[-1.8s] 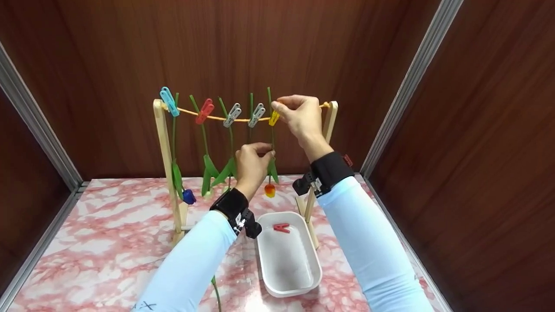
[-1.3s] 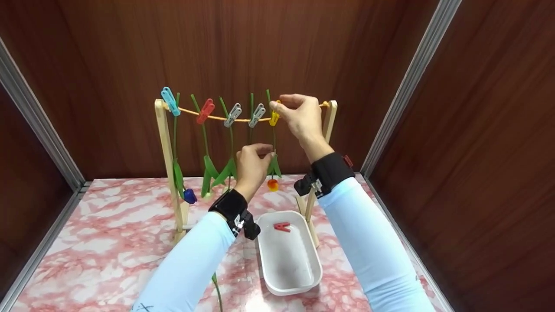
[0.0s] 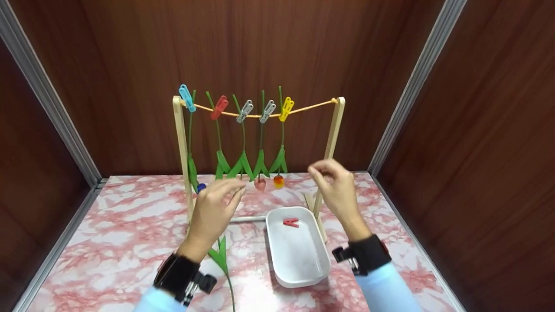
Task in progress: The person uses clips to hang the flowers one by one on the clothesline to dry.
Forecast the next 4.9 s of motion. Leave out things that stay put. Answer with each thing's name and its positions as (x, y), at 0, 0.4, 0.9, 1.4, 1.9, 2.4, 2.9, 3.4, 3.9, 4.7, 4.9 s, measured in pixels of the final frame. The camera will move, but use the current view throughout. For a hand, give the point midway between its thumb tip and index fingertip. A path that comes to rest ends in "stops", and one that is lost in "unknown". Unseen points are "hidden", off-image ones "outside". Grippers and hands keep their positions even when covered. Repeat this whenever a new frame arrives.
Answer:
red clothespin: (290, 223) (290, 223) (290, 223) (289, 227) (287, 232) (286, 233) (289, 249) (285, 243) (277, 220) (259, 227) (259, 225)
left hand: (250, 184) (239, 230) (257, 245) (261, 254) (263, 255) (265, 257) (263, 255) (262, 253) (259, 235) (265, 230) (265, 232)
right hand: (314, 166) (306, 193) (296, 222) unknown

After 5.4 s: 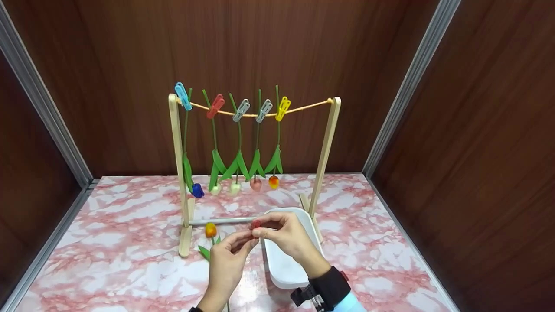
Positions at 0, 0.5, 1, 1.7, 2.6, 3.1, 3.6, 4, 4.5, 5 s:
red clothespin: (256, 226) (262, 231) (265, 236) (268, 241) (292, 206) (317, 148) (314, 95) (310, 93) (303, 101) (303, 106)
orange tulip with green stem: (213, 243) (213, 243) (213, 243) (230, 273) (269, 214) (303, 151) (313, 133) (308, 128) stops
left hand: (261, 233) (247, 236) (224, 272) (233, 277) (262, 203) (302, 154) (315, 138) (310, 134) stops
right hand: (257, 225) (265, 217) (268, 223) (271, 226) (297, 192) (327, 134) (321, 81) (316, 76) (308, 85) (305, 90)

